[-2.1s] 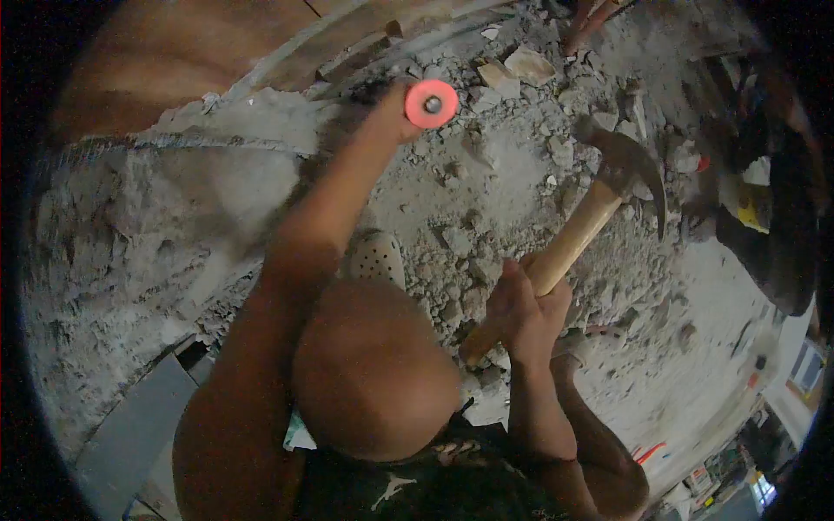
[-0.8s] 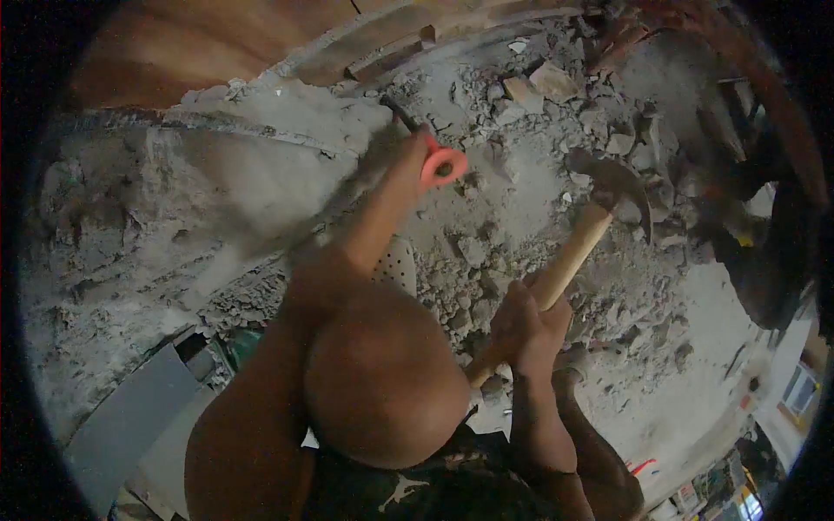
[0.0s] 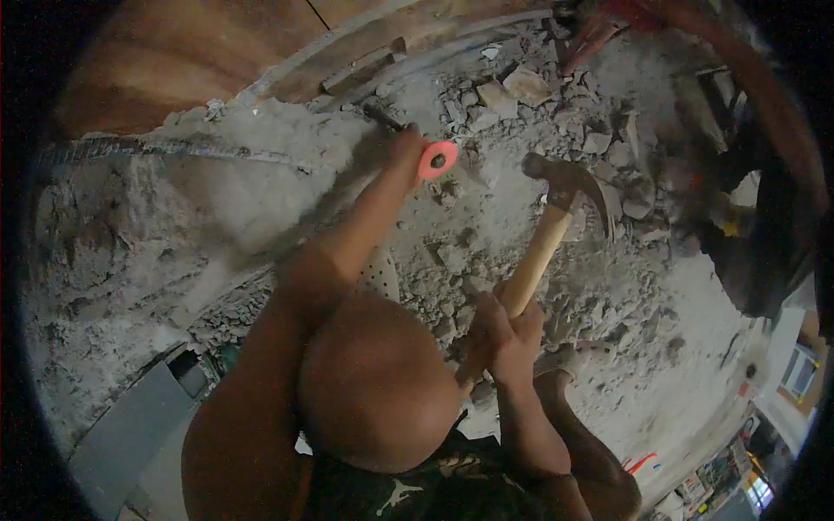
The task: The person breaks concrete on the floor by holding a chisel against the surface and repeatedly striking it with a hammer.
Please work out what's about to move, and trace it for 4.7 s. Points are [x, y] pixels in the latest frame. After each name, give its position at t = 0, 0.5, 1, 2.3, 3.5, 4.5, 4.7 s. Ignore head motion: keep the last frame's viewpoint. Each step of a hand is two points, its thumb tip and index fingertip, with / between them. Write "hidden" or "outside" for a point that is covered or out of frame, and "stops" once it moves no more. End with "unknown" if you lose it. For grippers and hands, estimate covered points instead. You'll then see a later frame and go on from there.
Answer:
chisel with orange hand guard: [424, 151] [459, 172] [481, 169] [392, 263] stops
claw hammer with wooden handle: [543, 245] [538, 246] [519, 245] [524, 278] [523, 194] [514, 270] [510, 271]
left hand: [417, 123]/[429, 136] [460, 139]/[470, 154] [493, 153]/[491, 160] [404, 268]/[397, 252] [404, 268]/[395, 256] [403, 264]/[398, 246] [395, 257]/[391, 234]
right hand: [486, 294]/[492, 298] [484, 300]/[489, 303] [476, 293]/[480, 302] [562, 317]/[566, 299] [524, 223]/[528, 209] [520, 278]/[526, 267] [511, 284]/[517, 271]

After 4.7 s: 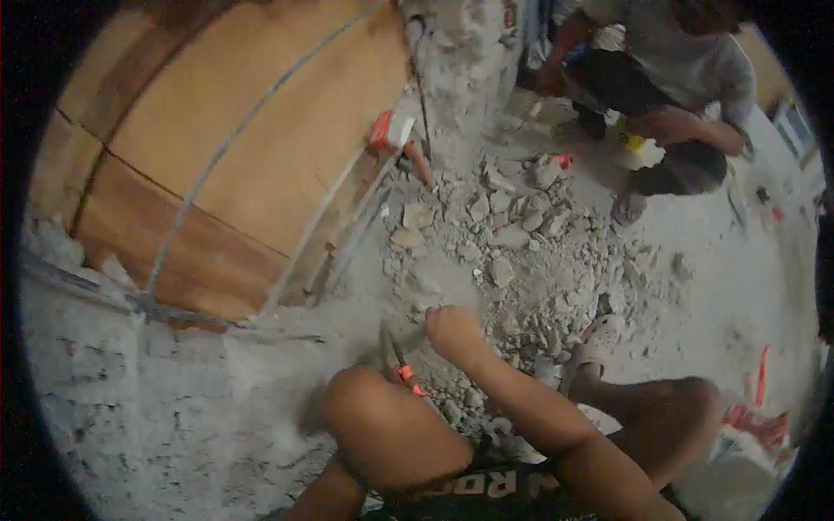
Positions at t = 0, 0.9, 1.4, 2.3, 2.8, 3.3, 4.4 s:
chisel with orange hand guard: [404, 371] [253, 471] [451, 433] [458, 397] [461, 410] [473, 426] [506, 400]
claw hammer with wooden handle: [433, 317] [481, 363] [478, 362] [480, 362] [475, 361] [462, 355] [453, 358]
small red and white box: [391, 132] [391, 132] [391, 132] [391, 132] [391, 132] [391, 132] [428, 319]
left hand: [403, 368]/[395, 357] [270, 479]/[240, 444] [459, 453]/[459, 407] [459, 396]/[455, 388] [463, 410]/[458, 403] [469, 430]/[464, 426] [499, 410]/[516, 367]
right hand: [437, 322]/[438, 315] [498, 372]/[469, 353] [495, 380]/[472, 358] [491, 364]/[485, 357] [486, 363]/[479, 358] [483, 380]/[484, 375] [474, 373]/[483, 377]

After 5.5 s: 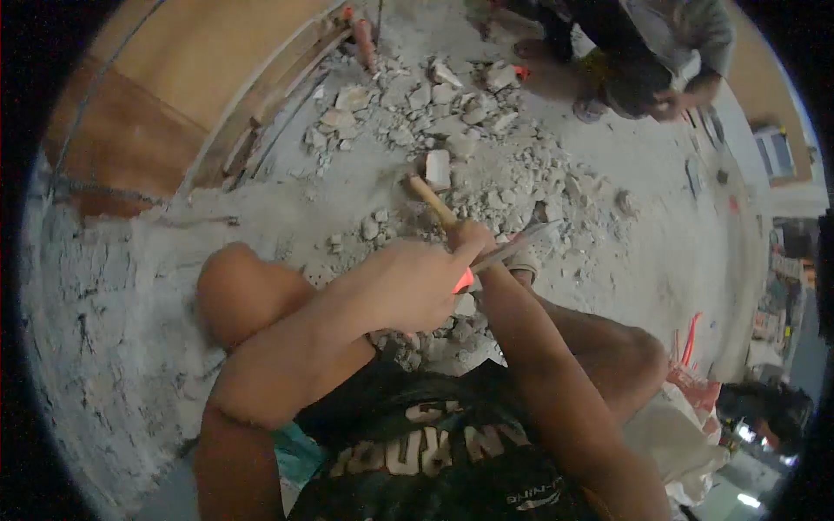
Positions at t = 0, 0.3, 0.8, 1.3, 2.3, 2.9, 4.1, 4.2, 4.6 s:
chisel with orange hand guard: [464, 277] [449, 289] [443, 303] [379, 300] [342, 224] [356, 207] [299, 154] [299, 152] [279, 147]
claw hammer with wooden handle: [439, 208] [477, 215] [573, 230] [417, 216] [420, 212] [420, 209] [418, 143] [368, 154] [391, 106]
small red and white box: [438, 169] [511, 192] [609, 232] [597, 195] [597, 195] hidden hidden hidden hidden
left hand: [445, 294]/[468, 240] [437, 308]/[460, 257] [418, 321]/[442, 279] [356, 322]/[363, 306] [343, 218]/[337, 207] [353, 200]/[349, 200] [293, 146]/[299, 143] [288, 145]/[293, 140] [269, 142]/[275, 139]
right hand: [447, 234]/[450, 231] [485, 244]/[494, 243] [567, 247]/[572, 265] [440, 245]/[437, 250] [422, 233]/[419, 234] [419, 226]/[416, 227] [354, 162]/[358, 165] [334, 182]/[335, 186] [328, 147]/[330, 144]

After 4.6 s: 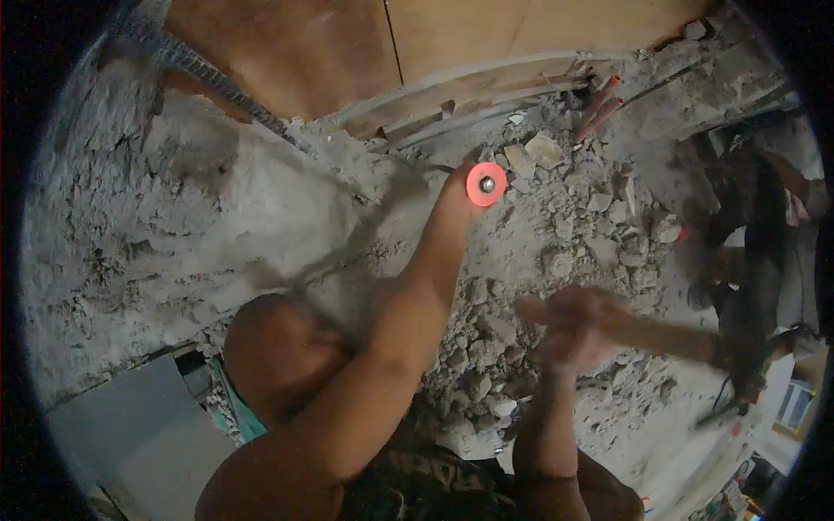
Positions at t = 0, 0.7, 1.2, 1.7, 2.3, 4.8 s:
claw hammer with wooden handle: [661, 337] [687, 381] [653, 301] [556, 267] [549, 270] [507, 260]
left hand: [478, 171]/[483, 168] [487, 163]/[489, 158] [490, 173]/[492, 163] [478, 157]/[487, 159] [477, 155]/[484, 159] [474, 149]/[485, 158]
right hand: [574, 296]/[574, 286] [610, 321]/[616, 300] [596, 297]/[592, 291] [523, 293]/[529, 294] [519, 294]/[519, 296] [489, 281]/[494, 282]

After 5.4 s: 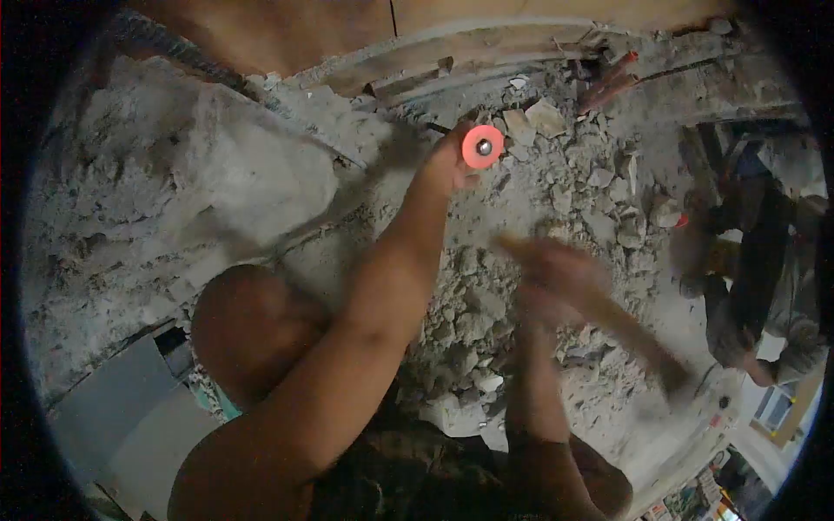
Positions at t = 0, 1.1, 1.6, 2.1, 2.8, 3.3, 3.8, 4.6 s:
chisel with orange hand guard: [477, 146] [475, 145] [474, 147] [476, 147] [481, 121] [501, 184] [488, 206] [508, 156]
claw hammer with wooden handle: [612, 319] [658, 305] [494, 238] [581, 273] [489, 278] [482, 275] [493, 282] [615, 289]
left hand: [467, 117]/[482, 135] [467, 119]/[478, 131] [472, 136]/[484, 145] [466, 128]/[474, 136] [485, 105]/[488, 103] [511, 190]/[504, 188] [491, 177]/[496, 185] [494, 130]/[502, 131]
right hand: [536, 267]/[544, 259] [574, 270]/[590, 266] [471, 270]/[477, 272] [517, 245]/[525, 254] [480, 306]/[485, 308] [473, 302]/[476, 302] [484, 299]/[479, 303] [563, 296]/[560, 298]

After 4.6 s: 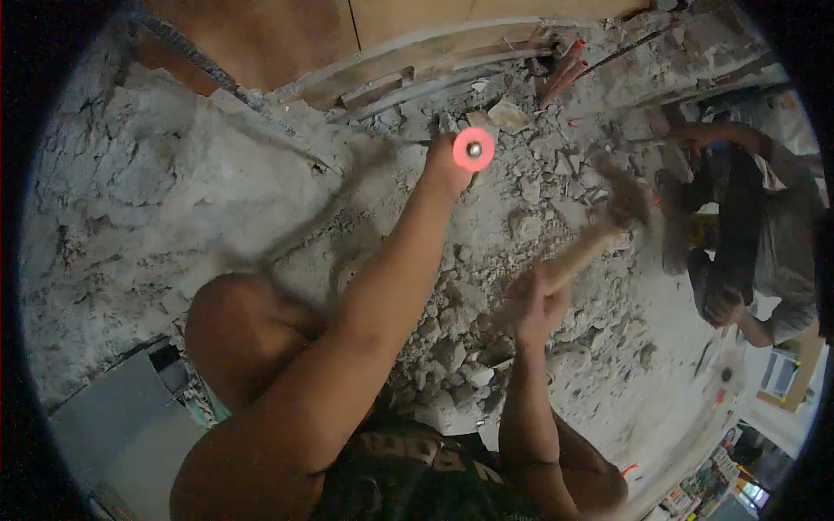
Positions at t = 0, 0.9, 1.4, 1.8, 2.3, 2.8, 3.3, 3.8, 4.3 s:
chisel with orange hand guard: [470, 150] [477, 163] [470, 162] [473, 156] [460, 161] [478, 163] [470, 144] [475, 137] [465, 125]
claw hammer with wooden handle: [582, 253] [546, 243] [586, 183] [499, 255] [495, 278] [490, 271] [508, 253] [579, 230] [692, 275]
left hand: [455, 128]/[462, 128] [472, 142]/[473, 142] [461, 139]/[471, 143] [467, 134]/[479, 136] [467, 147]/[476, 144] [491, 162]/[488, 150] [462, 119]/[468, 120] [462, 117]/[470, 119] [457, 106]/[462, 108]
right hand: [532, 265]/[531, 269] [507, 255]/[501, 262] [573, 182]/[565, 197] [479, 271]/[479, 272] [484, 286]/[480, 290] [473, 282]/[471, 292] [486, 265]/[485, 277] [530, 233]/[522, 231] [666, 304]/[637, 229]

